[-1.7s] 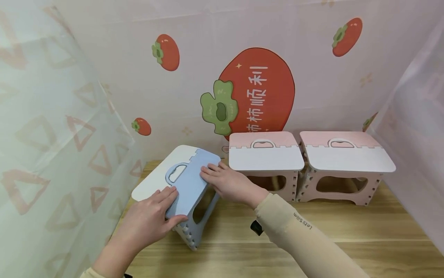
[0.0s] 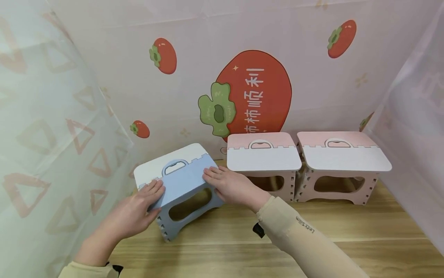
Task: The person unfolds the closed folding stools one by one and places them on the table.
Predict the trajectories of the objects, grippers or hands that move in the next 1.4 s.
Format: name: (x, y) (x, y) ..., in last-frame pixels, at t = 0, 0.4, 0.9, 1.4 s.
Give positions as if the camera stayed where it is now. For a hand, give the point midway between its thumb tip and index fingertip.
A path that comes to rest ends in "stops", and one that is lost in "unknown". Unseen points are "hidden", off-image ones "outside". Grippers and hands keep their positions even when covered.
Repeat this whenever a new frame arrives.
blue and white folding stool: (180, 186) (183, 181) (183, 175) (186, 171)
left hand: (158, 200) (154, 191) (152, 182) (152, 175)

